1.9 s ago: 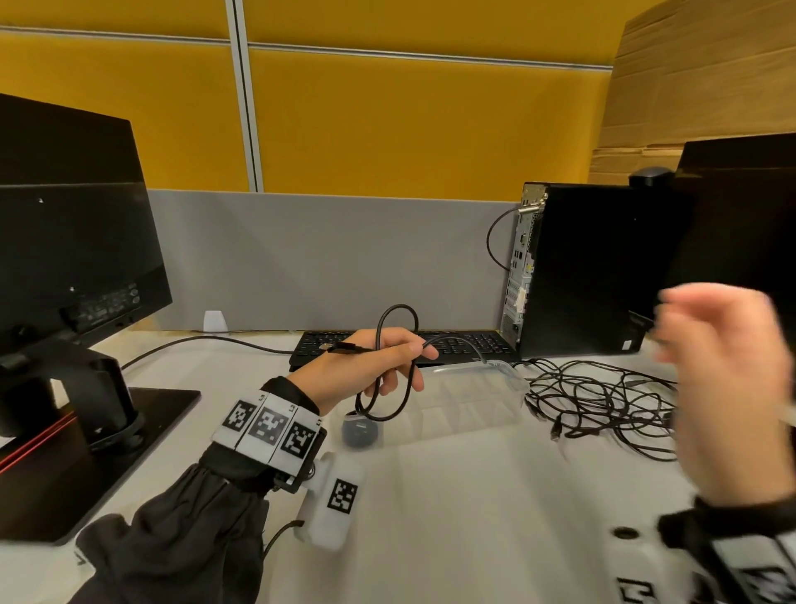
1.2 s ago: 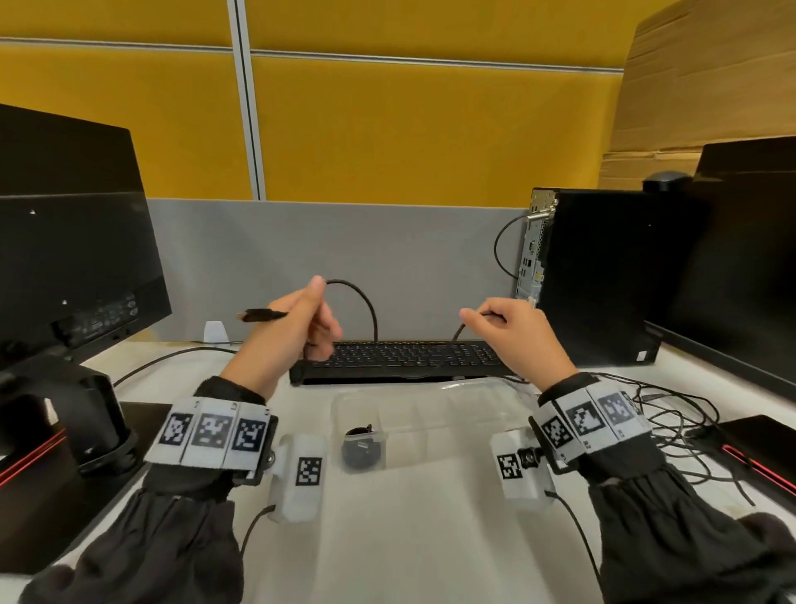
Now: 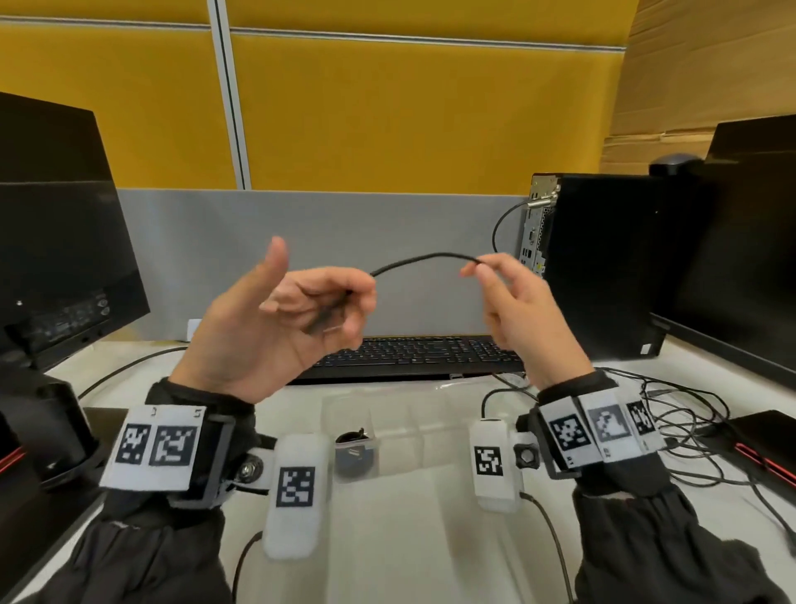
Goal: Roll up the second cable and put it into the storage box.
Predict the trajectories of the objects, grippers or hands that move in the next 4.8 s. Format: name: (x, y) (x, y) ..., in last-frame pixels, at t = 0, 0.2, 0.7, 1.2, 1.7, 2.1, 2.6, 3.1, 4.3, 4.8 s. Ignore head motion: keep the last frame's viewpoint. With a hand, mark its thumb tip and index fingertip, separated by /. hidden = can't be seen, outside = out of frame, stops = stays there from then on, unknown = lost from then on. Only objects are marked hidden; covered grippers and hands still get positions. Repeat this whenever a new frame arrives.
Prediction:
black USB cable: (429, 257) (449, 229) (353, 328) (413, 283) (408, 330) (358, 267) (383, 274) (386, 323) (381, 283) (374, 326)
left hand: (305, 258)/(362, 294) (387, 298)/(400, 283) (311, 246)/(341, 230) (412, 274)/(437, 316) (410, 293)/(427, 367) (376, 256)/(393, 283) (352, 231)/(393, 281) (424, 323)/(385, 359) (396, 284)/(413, 298) (385, 282)/(387, 351)
right hand: (482, 265)/(461, 270) (539, 233)/(513, 207) (384, 361)/(355, 365) (443, 269)/(425, 258) (430, 273)/(431, 282) (376, 376)/(364, 394) (417, 295)/(398, 289) (433, 263)/(430, 262) (410, 280)/(390, 277) (410, 289)/(406, 317)

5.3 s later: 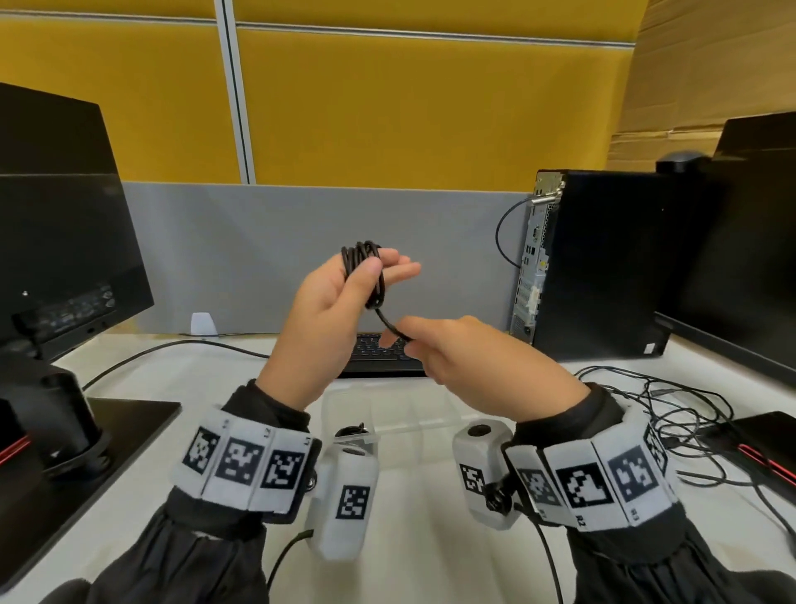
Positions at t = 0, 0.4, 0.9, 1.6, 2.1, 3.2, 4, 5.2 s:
black USB cable: (364, 269) (382, 331) (421, 264) (376, 287) (397, 286) (397, 297) (392, 290) (388, 283)
left hand: (375, 261)/(402, 262) (369, 268)/(363, 348) (369, 251)/(363, 223) (377, 259)/(393, 267) (381, 243)/(424, 257) (385, 261)/(416, 269) (376, 266)/(401, 272) (396, 267)/(385, 272)
right hand: (400, 339)/(378, 342) (370, 350)/(362, 288) (433, 253)/(434, 267) (405, 277)/(407, 281) (431, 242)/(417, 240) (422, 267)/(399, 271) (417, 262)/(411, 263) (407, 275)/(404, 260)

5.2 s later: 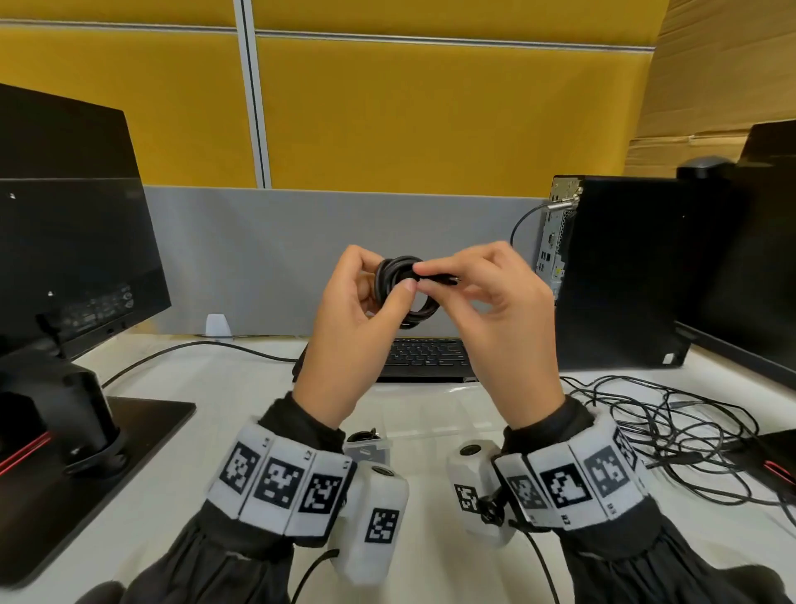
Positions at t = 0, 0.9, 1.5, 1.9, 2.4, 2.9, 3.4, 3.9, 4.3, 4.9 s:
black USB cable: (404, 289) (403, 302) (406, 296) (414, 293) (402, 289) (388, 281) (403, 275) (411, 286) (410, 288) (411, 294)
left hand: (412, 273)/(401, 278) (399, 284)/(392, 313) (400, 285)/(402, 289) (409, 294)/(411, 295) (401, 287)/(400, 289) (377, 258)/(397, 256) (396, 271)/(402, 262) (408, 283)/(416, 278) (420, 296)/(421, 295) (411, 285)/(427, 288)
right hand: (423, 281)/(421, 266) (420, 302)/(425, 304) (422, 307)/(414, 326) (425, 314)/(423, 323) (434, 301)/(412, 317) (421, 278)/(426, 287) (431, 285)/(431, 307) (413, 290)/(444, 338) (422, 294)/(424, 323) (457, 264)/(437, 257)

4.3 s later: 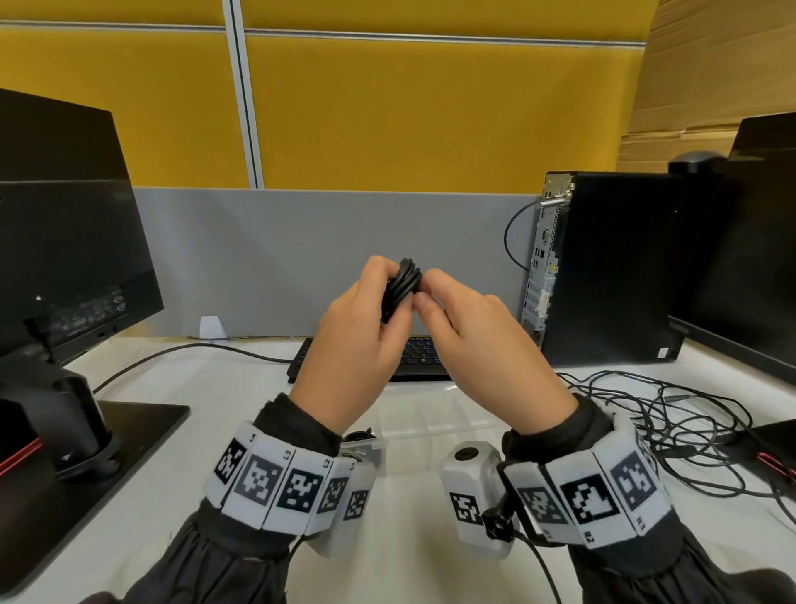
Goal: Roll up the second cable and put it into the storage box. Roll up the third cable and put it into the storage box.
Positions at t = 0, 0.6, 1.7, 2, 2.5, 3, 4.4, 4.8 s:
black USB cable: (402, 286) (402, 291) (401, 301) (395, 293) (398, 333) (403, 430) hidden hidden
left hand: (412, 295)/(413, 294) (402, 284)/(418, 286) (398, 282)/(414, 295) (394, 277)/(412, 285) (392, 314)/(390, 312) (393, 418)/(397, 411) (412, 447)/(402, 452) (418, 447)/(399, 452)
right hand: (414, 293)/(416, 321) (449, 262)/(429, 255) (414, 271)/(430, 241) (405, 284)/(402, 267) (404, 321)/(391, 328) (396, 411)/(402, 414) (413, 425)/(407, 423) (516, 346)/(507, 345)

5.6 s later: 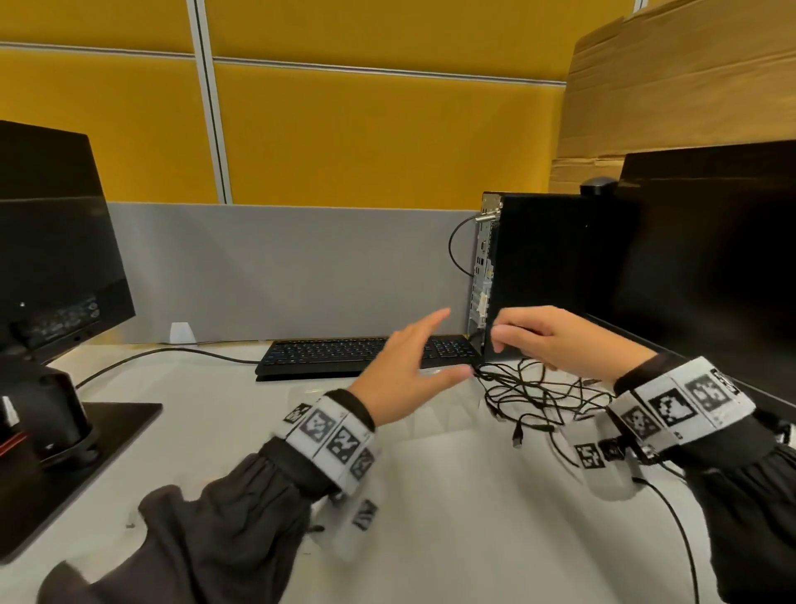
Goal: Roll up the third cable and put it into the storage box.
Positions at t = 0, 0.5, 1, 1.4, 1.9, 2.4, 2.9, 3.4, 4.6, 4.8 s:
long black cable: (510, 392) (487, 300) (472, 291) (402, 330) (312, 330) (392, 347) (313, 310) (392, 500) (429, 482) (384, 290)
left hand: (471, 364)/(455, 311) (416, 361)/(390, 383) (381, 356)/(352, 328) (384, 322)/(374, 360) (275, 284)/(270, 307) (380, 267)/(374, 295) (263, 272)/(257, 289) (390, 378)/(405, 291) (323, 304)/(329, 334) (349, 291)/(373, 310)
right hand: (489, 330)/(494, 354) (658, 164)/(638, 194) (511, 276)/(501, 298) (436, 348)/(453, 372) (530, 336)/(535, 362) (472, 367)/(486, 392) (604, 312)/(597, 324) (395, 349)/(387, 325) (470, 323)/(479, 297) (377, 313)/(381, 268)

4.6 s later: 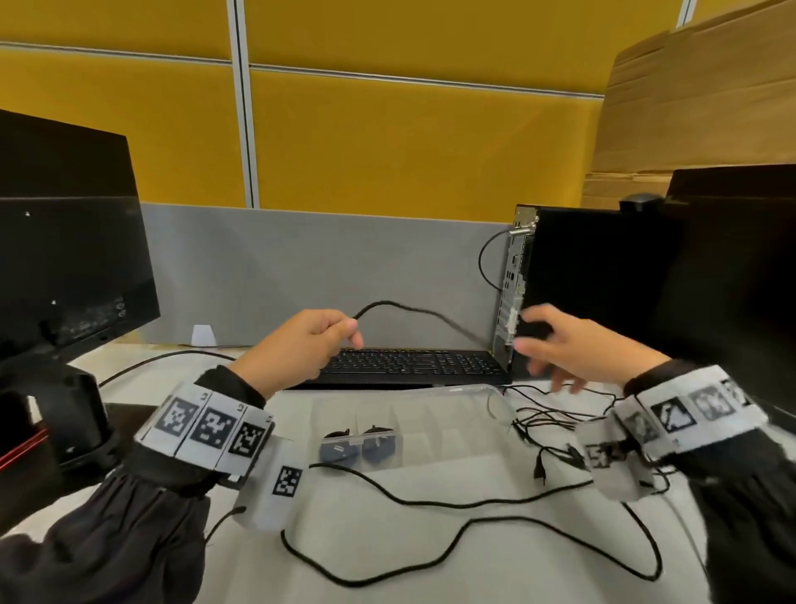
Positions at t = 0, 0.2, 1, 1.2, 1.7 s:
long black cable: (466, 517) (423, 306) (375, 355) (402, 319) (384, 280)
left hand: (357, 317)/(363, 349) (387, 305)/(411, 326) (364, 290)/(372, 300) (394, 319)/(405, 351) (329, 262)/(340, 283)
right hand: (509, 343)/(517, 315) (415, 330)/(418, 282) (374, 355)/(367, 377) (417, 287)/(412, 296) (420, 328)/(409, 350)

